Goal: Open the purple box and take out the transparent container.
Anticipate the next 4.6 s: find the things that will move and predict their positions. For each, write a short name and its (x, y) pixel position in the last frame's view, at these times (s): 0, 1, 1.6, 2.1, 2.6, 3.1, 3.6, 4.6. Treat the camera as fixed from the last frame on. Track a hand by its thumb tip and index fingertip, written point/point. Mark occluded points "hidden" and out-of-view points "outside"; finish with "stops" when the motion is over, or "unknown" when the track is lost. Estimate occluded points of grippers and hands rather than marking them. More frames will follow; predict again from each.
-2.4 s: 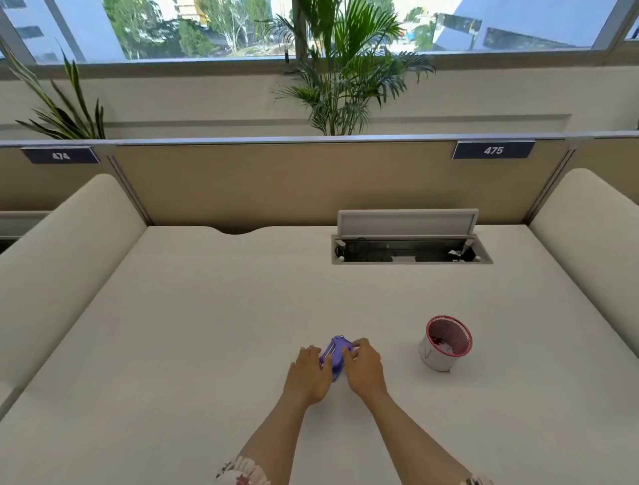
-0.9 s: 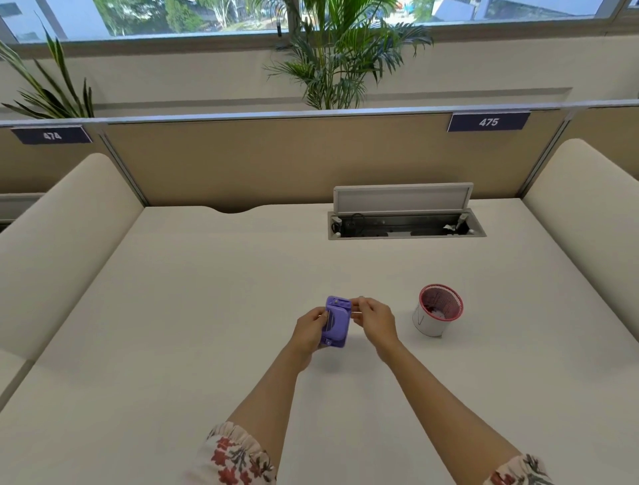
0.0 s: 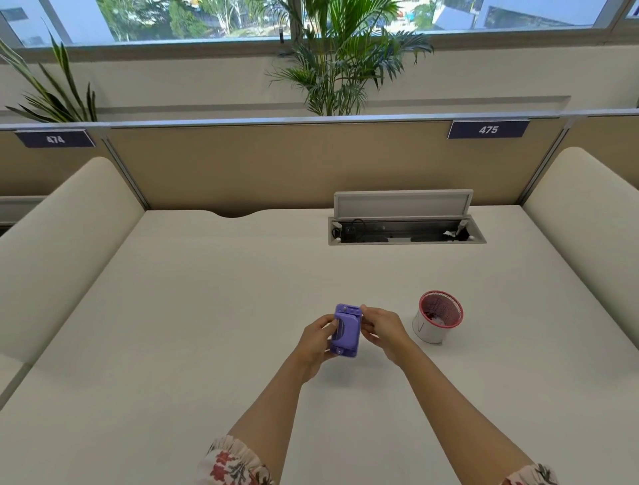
purple box (hole punch): (346, 330) (334, 320) (346, 303) (345, 305) (340, 306) (343, 302) (343, 301) (348, 298)
left hand: (337, 322)/(347, 319) (315, 300)/(336, 310) (331, 308)/(348, 306) (330, 310)/(347, 307) (328, 311)/(342, 307) (350, 331)/(351, 303) (360, 329)/(353, 302) (329, 305)/(347, 296)
right hand: (362, 308)/(356, 312) (338, 313)/(336, 316) (348, 292)/(347, 303) (346, 292)/(344, 302) (343, 292)/(341, 300) (347, 288)/(345, 296) (347, 286)/(346, 292) (361, 290)/(350, 294)

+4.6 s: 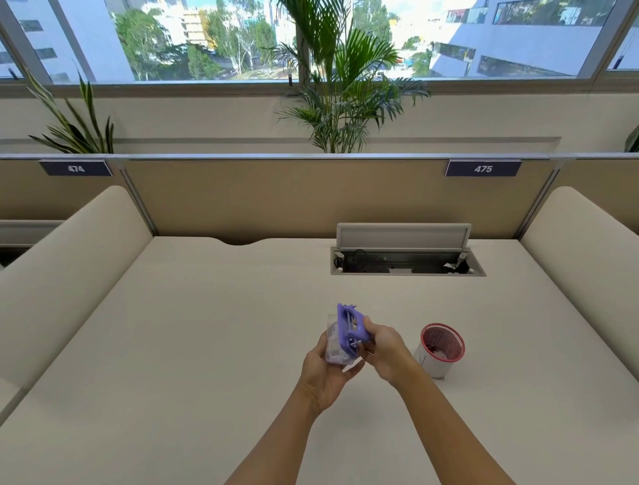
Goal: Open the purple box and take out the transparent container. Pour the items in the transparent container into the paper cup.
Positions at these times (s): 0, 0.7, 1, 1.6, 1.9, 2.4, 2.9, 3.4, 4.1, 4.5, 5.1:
purple box (hole punch): (351, 329) (373, 360) (371, 376) (365, 378) (380, 374) stops
transparent plastic container: (335, 344) (325, 346) (324, 349) (333, 349) (343, 356) (363, 363) (433, 333) (454, 335) (446, 343) (447, 344) (448, 349)
bunch of white paper bits: hidden (324, 351) (323, 354) (332, 353) (341, 362) (361, 367) (433, 336) (449, 342) hidden hidden hidden
left hand: (331, 335)/(349, 327) (316, 343)/(331, 339) (314, 343)/(331, 343) (322, 343)/(340, 345) (334, 350)/(350, 355) (352, 358)/(367, 362) (388, 353)/(396, 357) (433, 373)/(429, 339) (430, 385)/(434, 349) stops
right hand: (363, 321)/(352, 325) (365, 359)/(364, 359) (364, 380)/(369, 383) (358, 376)/(369, 392) (379, 342)/(371, 350) (387, 348)/(382, 347) (466, 331)/(464, 328) (482, 329)/(477, 326) (463, 342)/(461, 334) (461, 351)/(462, 345) (467, 353)/(465, 348)

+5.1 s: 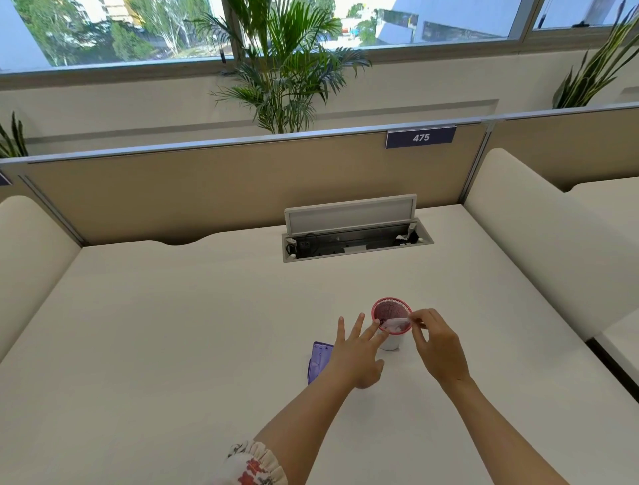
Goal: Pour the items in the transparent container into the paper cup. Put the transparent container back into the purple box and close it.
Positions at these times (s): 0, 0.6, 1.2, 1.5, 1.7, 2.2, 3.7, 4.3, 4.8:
purple box (hole punch): (319, 361) (319, 361) (319, 361) (319, 361) (319, 361) (309, 366) (282, 359) (284, 353) (284, 349)
transparent plastic container: (396, 323) (400, 307) (402, 296) (352, 313) (331, 320) (284, 337) (290, 325) hidden hidden
left hand: (382, 356)/(385, 323) (379, 356)/(384, 324) (357, 326)/(349, 299) (335, 292)/(339, 297) (329, 307)/(332, 311) (278, 325)/(283, 325) (287, 330)/(302, 326) (286, 330)/(306, 333) (283, 328)/(299, 328)
right hand: (414, 324)/(412, 319) (425, 318)/(423, 314) (427, 302)/(427, 299) (377, 303)/(375, 298) (346, 309)/(344, 305) (301, 363)/(325, 341) (297, 347)/(299, 330) (295, 345)/(300, 321) (294, 340)/(303, 316)

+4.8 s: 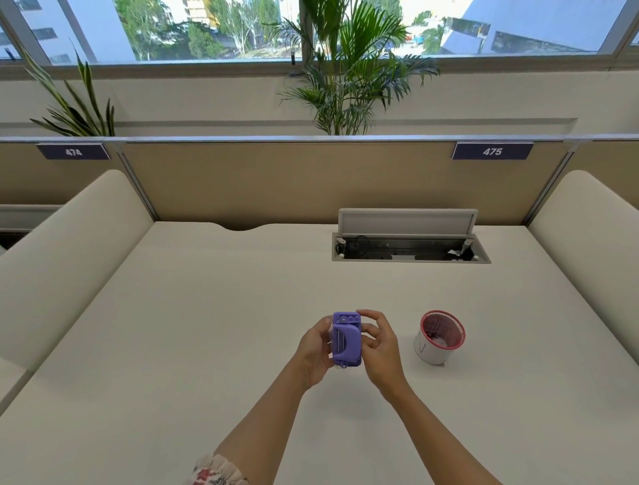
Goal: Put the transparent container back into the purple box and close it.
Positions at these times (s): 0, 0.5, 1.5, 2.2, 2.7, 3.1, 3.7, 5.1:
purple box (hole punch): (346, 339) (345, 341) (348, 339) (352, 341) (354, 342) (351, 340) (355, 330) (317, 290)
left hand: (333, 322)/(348, 325) (336, 320)/(352, 322) (335, 320)/(351, 322) (346, 319)/(361, 323) (349, 321)/(360, 324) (338, 319)/(353, 320) (348, 339)/(352, 322) (304, 311)/(310, 308)
right hand: (345, 335)/(356, 314) (344, 336)/(351, 316) (347, 334)/(352, 315) (355, 337)/(362, 318) (357, 338)/(362, 322) (357, 356)/(358, 343) (358, 344)/(359, 334) (331, 296)/(330, 289)

